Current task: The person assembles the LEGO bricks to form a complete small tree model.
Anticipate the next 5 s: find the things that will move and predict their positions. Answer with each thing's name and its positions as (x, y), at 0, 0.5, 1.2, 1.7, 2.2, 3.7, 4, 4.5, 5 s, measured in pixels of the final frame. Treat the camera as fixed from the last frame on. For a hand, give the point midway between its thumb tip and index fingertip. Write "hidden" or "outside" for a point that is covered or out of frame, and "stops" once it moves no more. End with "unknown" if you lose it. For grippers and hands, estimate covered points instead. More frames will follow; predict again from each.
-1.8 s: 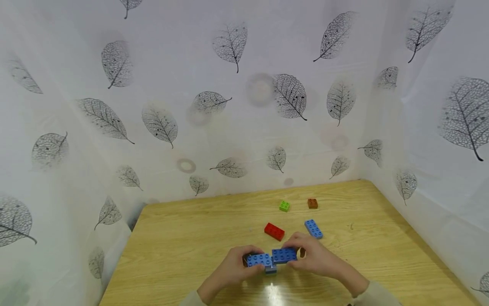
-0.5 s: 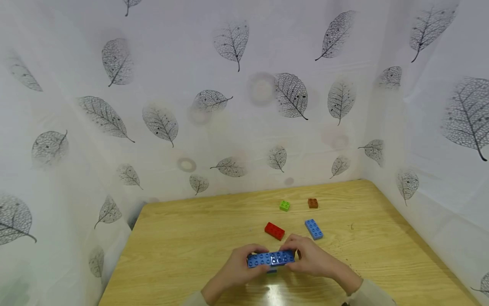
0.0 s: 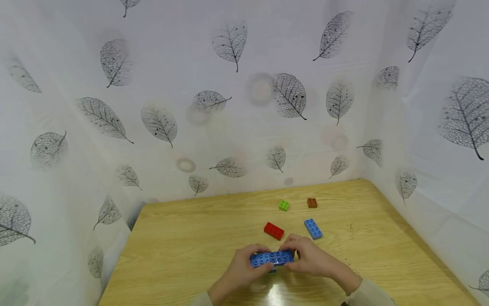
red 2x4 LEGO brick: (274, 230) (274, 230) (274, 230) (274, 230) (274, 230) (275, 230) (275, 228) (270, 233) (265, 242)
left hand: (273, 260) (273, 260) (270, 260) (264, 261) stops
right hand: (280, 262) (278, 261) (276, 260) (276, 261) (279, 238) (280, 233) (281, 230) (276, 235) (271, 244)

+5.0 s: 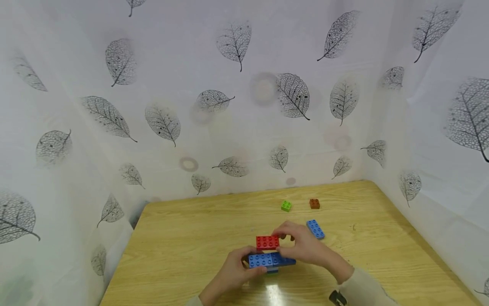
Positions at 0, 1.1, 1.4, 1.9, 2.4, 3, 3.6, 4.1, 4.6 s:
partly built LEGO tree base with light blue top brick: (264, 262) (271, 268) stops
red 2x4 LEGO brick: (267, 242) (265, 257) stops
right hand: (273, 245) (270, 258) (272, 259) (273, 260) (273, 260) (271, 259) (273, 260) (272, 258) (297, 215)

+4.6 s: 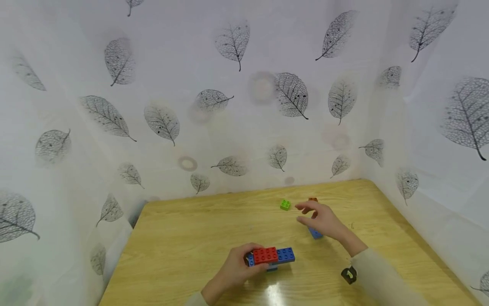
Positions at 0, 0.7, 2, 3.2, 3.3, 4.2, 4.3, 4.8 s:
brown 2x2 LEGO brick: (313, 200) (313, 200) (313, 203) (287, 227) (286, 230) (282, 250) stops
right hand: (296, 214) (313, 202) (314, 203) (289, 229) (288, 232) (283, 254) (283, 254) (279, 255)

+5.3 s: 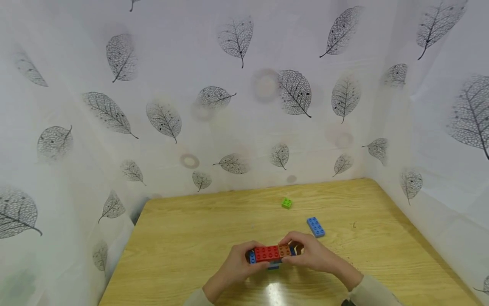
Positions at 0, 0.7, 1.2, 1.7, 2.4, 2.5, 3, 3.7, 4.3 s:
right hand: (281, 254) (280, 252) (281, 253) (280, 253) (305, 225) (309, 224) (316, 228) (318, 231) (319, 232)

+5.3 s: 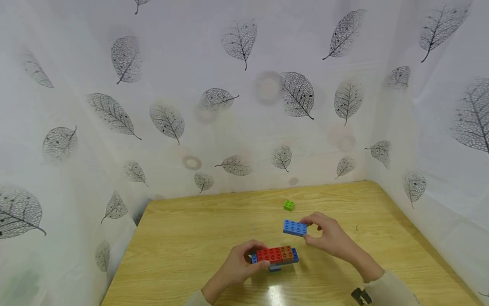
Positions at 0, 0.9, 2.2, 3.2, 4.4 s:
light blue 2x4 LEGO brick: (295, 228) (279, 248) (276, 250) stops
right hand: (301, 232) (285, 250) (282, 252) stops

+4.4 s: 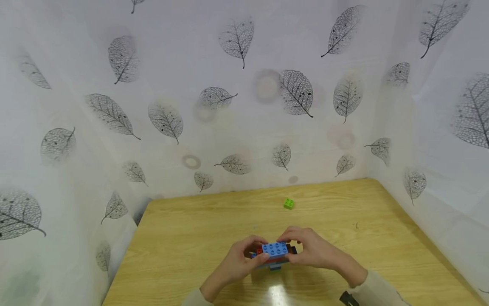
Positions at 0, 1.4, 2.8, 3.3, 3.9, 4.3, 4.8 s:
lime green 2x2 LEGO brick: (289, 203) (289, 204) (281, 204) (278, 213) (277, 223) (276, 230) (275, 243)
right hand: (280, 250) (292, 204) (284, 206) (280, 215) (279, 226) (279, 232) (277, 244)

